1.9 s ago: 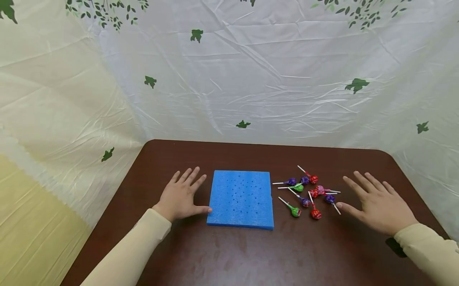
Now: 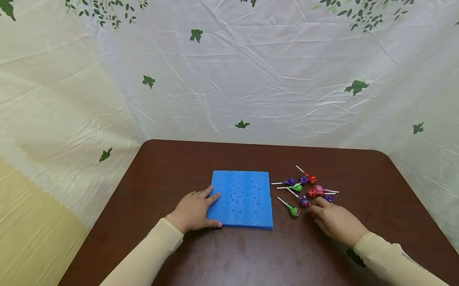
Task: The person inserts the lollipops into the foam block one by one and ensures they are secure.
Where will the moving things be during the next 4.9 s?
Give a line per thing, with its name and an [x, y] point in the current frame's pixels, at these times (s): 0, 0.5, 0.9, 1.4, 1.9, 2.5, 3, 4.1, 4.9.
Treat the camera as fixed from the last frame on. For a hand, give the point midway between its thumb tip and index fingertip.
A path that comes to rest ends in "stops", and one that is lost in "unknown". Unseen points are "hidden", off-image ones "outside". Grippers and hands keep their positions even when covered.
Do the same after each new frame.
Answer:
red lollipop: [314, 214] [320, 207] [315, 199] [301, 188] [280, 169] [257, 165] [250, 165] [245, 165] [244, 166]
right hand: [314, 215] [322, 208] [317, 199] [304, 188] [284, 170] [260, 163] [256, 164] [250, 163] [249, 164]

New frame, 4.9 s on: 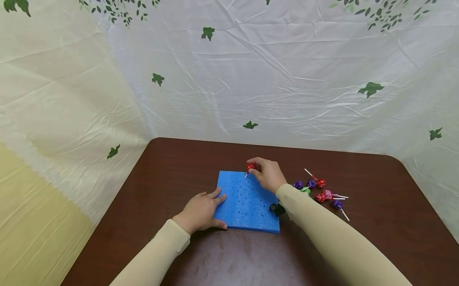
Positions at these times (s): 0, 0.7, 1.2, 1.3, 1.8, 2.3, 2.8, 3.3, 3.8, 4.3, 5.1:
green lollipop: [302, 216] [302, 216] [302, 216] [302, 216] [302, 216] [302, 215] [302, 215] [303, 213] [302, 199] [300, 186] [283, 169]
right hand: [256, 166] [277, 164] [298, 189] [300, 194] [304, 209] [304, 214] [305, 215] [306, 212] [306, 198] [304, 186] [289, 168]

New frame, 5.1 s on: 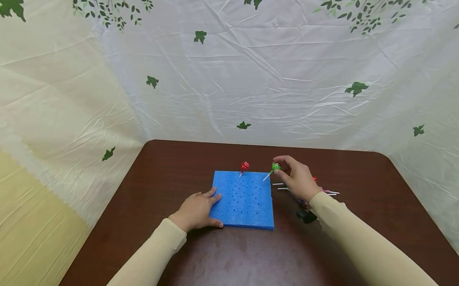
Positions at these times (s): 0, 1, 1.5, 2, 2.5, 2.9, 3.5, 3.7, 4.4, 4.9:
green lollipop: [275, 167] [263, 166] [260, 168] [260, 169] [259, 170] stops
right hand: [281, 166] [270, 164] [267, 167] [266, 167] [265, 168] [263, 170] [262, 170] [262, 170] [263, 170] [275, 167]

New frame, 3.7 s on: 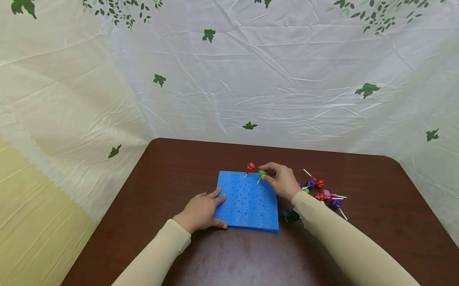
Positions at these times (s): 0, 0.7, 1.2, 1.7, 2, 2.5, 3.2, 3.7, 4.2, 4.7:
purple and red lollipop: hidden hidden hidden [310, 206] [310, 206] [310, 206] [311, 204] [310, 193] [292, 179] [265, 169]
right hand: [268, 172] [269, 171] [281, 169] [297, 174] [305, 184] [314, 197] [315, 203] [315, 194] [297, 179] [269, 169]

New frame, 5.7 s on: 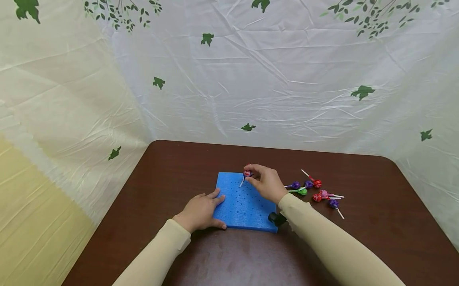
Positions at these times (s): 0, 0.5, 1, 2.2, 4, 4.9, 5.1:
right hand: [253, 173] [253, 173] [250, 175] [249, 177] [330, 182] [334, 200] [333, 201]

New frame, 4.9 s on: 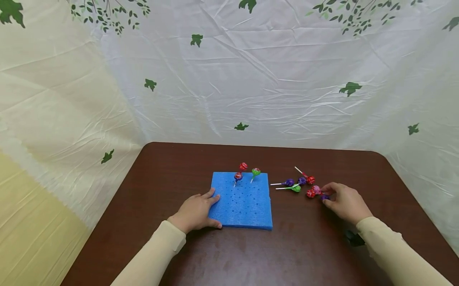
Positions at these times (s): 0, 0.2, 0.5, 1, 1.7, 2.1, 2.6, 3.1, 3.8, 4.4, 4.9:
purple lollipop: [326, 198] [324, 198] [324, 199] [320, 191] [291, 179] [270, 173] [255, 174] [251, 176] [252, 176] [252, 177] [250, 180]
right hand: [327, 195] [326, 197] [326, 199] [321, 191] [294, 177] [274, 172] [260, 172] [256, 175] [257, 175] [257, 176] [255, 179]

